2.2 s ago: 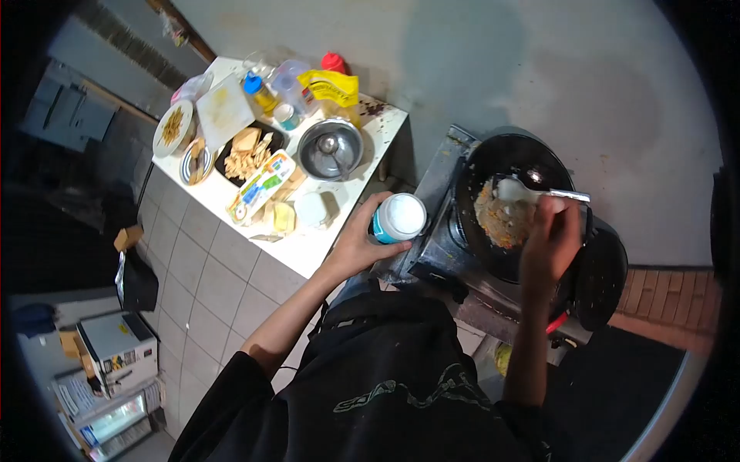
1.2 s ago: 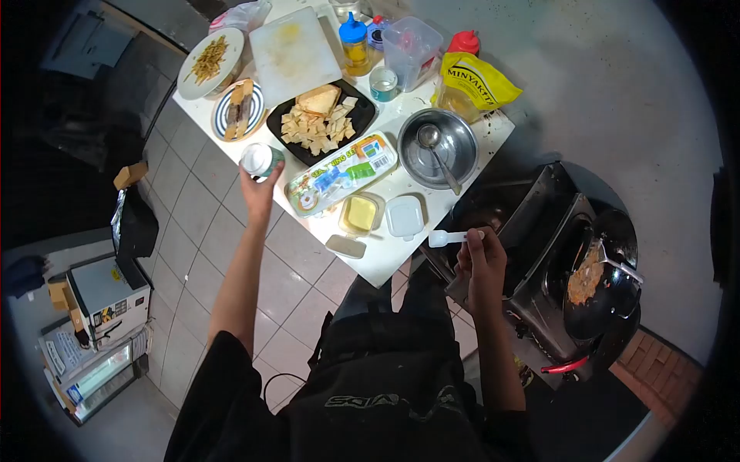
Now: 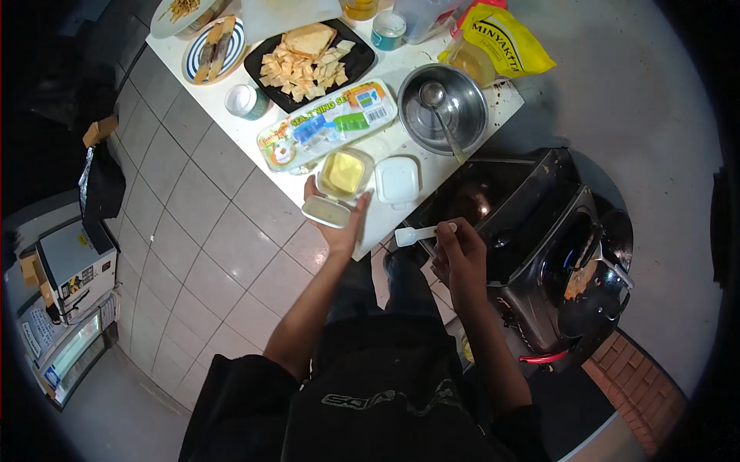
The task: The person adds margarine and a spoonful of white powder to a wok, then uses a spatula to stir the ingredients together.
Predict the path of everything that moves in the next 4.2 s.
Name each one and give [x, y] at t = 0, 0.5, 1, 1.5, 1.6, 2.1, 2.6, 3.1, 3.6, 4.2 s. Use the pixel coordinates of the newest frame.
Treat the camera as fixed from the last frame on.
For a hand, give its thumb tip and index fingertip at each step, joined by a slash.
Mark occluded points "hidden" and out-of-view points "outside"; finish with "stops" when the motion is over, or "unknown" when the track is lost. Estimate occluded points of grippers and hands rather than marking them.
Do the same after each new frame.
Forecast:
lidded container with yellow contents: [343, 176] [350, 224] [505, 323] [563, 349] [572, 349] [588, 356] [593, 349] [599, 348] [600, 339] [598, 334]
small white plastic spoon: [419, 234] [424, 265] [531, 337] [586, 346] [593, 352] [604, 358] [609, 358] [612, 348] [616, 346] [615, 342]
left hand: [368, 191]/[314, 176] [367, 237]/[323, 203] [490, 337]/[508, 292] [541, 361]/[577, 329] [551, 363]/[584, 328] [563, 369]/[601, 341] [571, 360]/[605, 333] [579, 359]/[611, 329] [573, 351]/[613, 322] [574, 349]/[609, 314]
right hand: [443, 221]/[439, 234] [447, 263]/[445, 266] [542, 334]/[552, 332] [597, 347]/[593, 345] [601, 354]/[600, 353] [612, 362]/[609, 359] [616, 362]/[613, 362] [619, 351]/[617, 351] [621, 348]/[621, 347] [622, 345]/[619, 344]

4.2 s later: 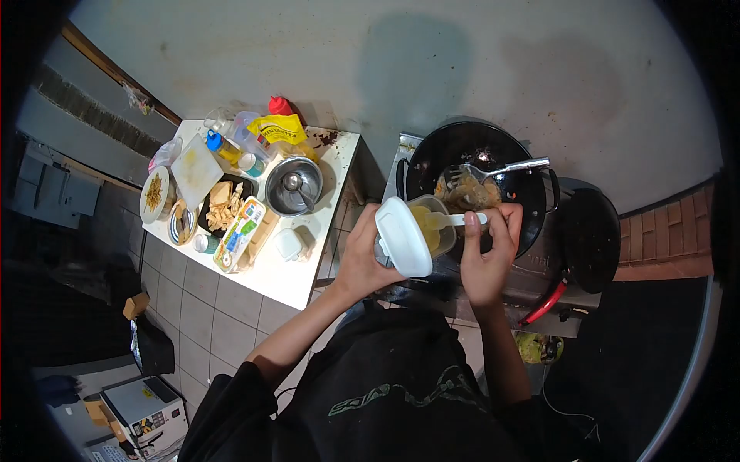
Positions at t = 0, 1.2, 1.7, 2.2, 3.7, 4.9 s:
lidded container with yellow contents: [419, 230] [417, 239] [420, 239] [413, 239] [397, 248] [395, 251]
small white plastic spoon: [451, 219] [424, 239] [454, 232] [532, 200] [467, 226] [412, 246]
left hand: [419, 263]/[398, 206] [419, 264]/[409, 211] [420, 267]/[407, 212] [418, 269]/[398, 213] [398, 278]/[382, 223] [400, 275]/[383, 221]
right hand: [469, 212]/[475, 216] [434, 234]/[443, 232] [477, 221]/[476, 231] [548, 195]/[548, 199] [489, 218]/[485, 224] [431, 236]/[439, 237]

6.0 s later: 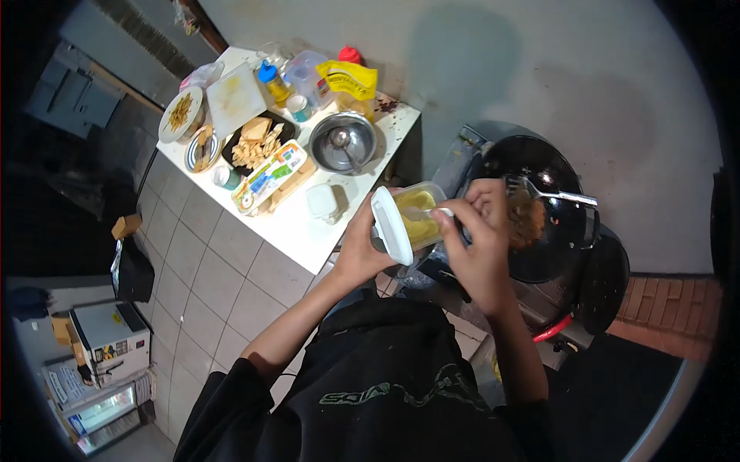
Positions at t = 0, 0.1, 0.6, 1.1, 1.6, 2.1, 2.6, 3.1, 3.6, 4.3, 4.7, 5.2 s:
lidded container with yellow contents: [412, 218] [388, 217] [290, 212] [286, 221] [278, 206] [276, 198] [281, 193] [281, 193] [281, 193] [281, 193] [281, 193] hidden
lidded container of white powder: [324, 202] [324, 202] [324, 202] [324, 202] [324, 202] [324, 202] [324, 202] [325, 198] [325, 197] [321, 196] [316, 204] [342, 203]
small white plastic spoon: [424, 214] [390, 212] [293, 213] hidden hidden hidden hidden hidden hidden hidden hidden hidden
left hand: [416, 248]/[400, 191] [395, 248]/[376, 191] [301, 231]/[276, 198] [292, 229]/[269, 221] [271, 232]/[250, 220] [268, 229]/[260, 224] [322, 208]/[321, 216] [320, 204]/[324, 216] [323, 209]/[328, 215] [316, 208]/[320, 213] [313, 215]/[317, 219] [314, 228]/[319, 214]
right hand: [442, 215]/[448, 207] [404, 215]/[408, 206] [294, 195]/[298, 168] [284, 219]/[307, 208] [277, 200]/[297, 196] [283, 181]/[287, 189] [335, 206]/[350, 192] [466, 301]/[481, 293] [463, 297]/[471, 291] [462, 295]/[474, 289] [389, 288]/[402, 282] [353, 203]/[356, 193]

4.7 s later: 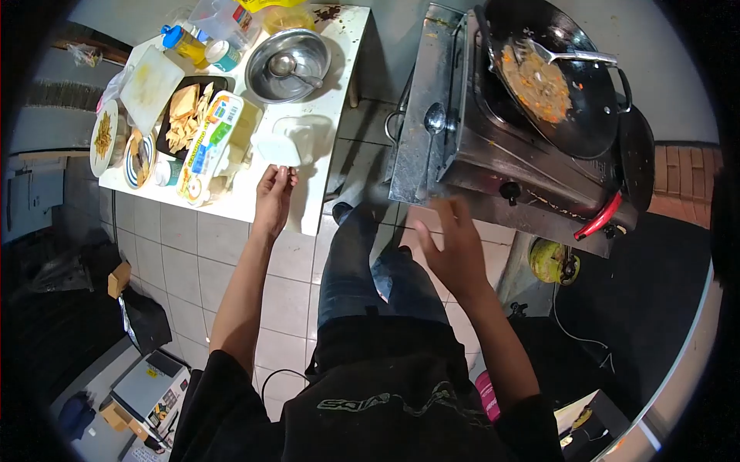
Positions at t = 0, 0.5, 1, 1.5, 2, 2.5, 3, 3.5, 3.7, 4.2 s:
lidded container of white powder: [279, 149] [309, 120] [338, 43] [457, 10] [535, 20] [532, 20] [569, 44] [573, 58] [577, 58] [574, 49]
small white plastic spoon: hidden [313, 113] [335, 30] outside [558, 24] [596, 65] [602, 41] [594, 64] [601, 69] [606, 68]
left hand: [280, 164]/[288, 167] [280, 174]/[280, 151] [301, 86]/[312, 68] [428, 44]/[435, 37] [518, 45]/[520, 39] [517, 39]/[516, 35] [550, 58]/[551, 55] [552, 75]/[555, 68] [554, 74]/[557, 69] [548, 62]/[554, 58]
right hand: [421, 221]/[435, 205] [324, 103]/[324, 88] [365, 36]/[375, 24] [511, 7]/[511, 2] [586, 32]/[577, 34] [613, 73]/[612, 69] [621, 69]/[622, 59] [607, 85]/[606, 80] [615, 82]/[613, 81] [629, 85]/[623, 86]

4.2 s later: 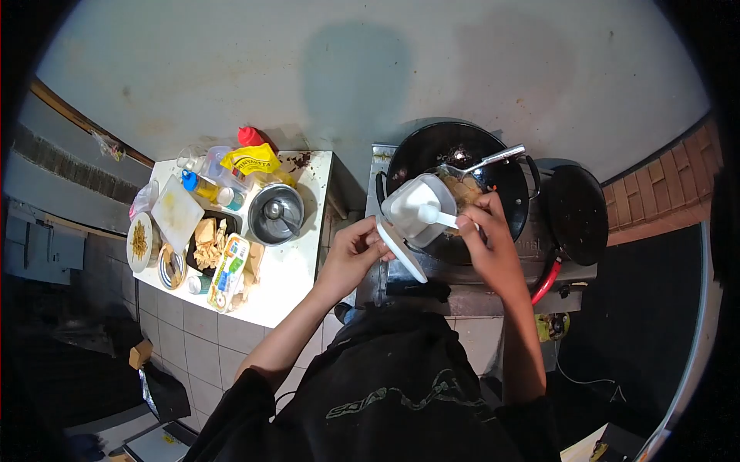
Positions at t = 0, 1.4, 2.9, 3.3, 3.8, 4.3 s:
lidded container of white powder: [417, 211] [415, 220] [403, 220] [388, 216] [388, 215] [395, 220]
small white plastic spoon: [441, 217] [423, 225] [430, 215] [452, 201] [443, 201] [399, 219]
left hand: [388, 238]/[395, 231] [390, 254]/[396, 237] [378, 244]/[385, 236] [367, 242]/[372, 234] [369, 240]/[372, 238] [375, 244]/[378, 241]
right hand: [461, 221]/[463, 220] [433, 234]/[437, 227] [450, 216]/[456, 217] [471, 205]/[469, 203] [469, 208]/[469, 207] [410, 226]/[416, 222]

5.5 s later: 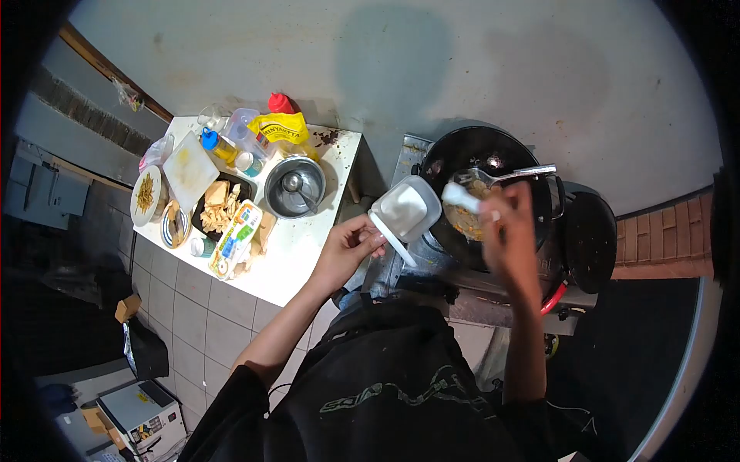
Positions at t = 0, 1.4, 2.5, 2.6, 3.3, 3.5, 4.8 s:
lidded container of white powder: [405, 210] [421, 212] [287, 253] [282, 258] [279, 249] stops
small white plastic spoon: [465, 200] [499, 205] hidden hidden hidden hidden hidden
slotted metal spatula: [509, 176] [509, 176] [509, 176] [509, 176] [502, 176] [500, 175] [507, 202]
left hand: [383, 234]/[387, 230] [395, 235]/[400, 232] [279, 262]/[282, 273] [275, 267]/[279, 276] [312, 268]/[305, 265] [346, 235]/[346, 233] [420, 185]/[402, 188]
right hand: [487, 210]/[484, 208] [518, 215]/[515, 216] [389, 237]/[398, 232] [427, 242]/[432, 238] [533, 177]/[530, 162] [530, 168]/[525, 159] [523, 212]/[529, 211]

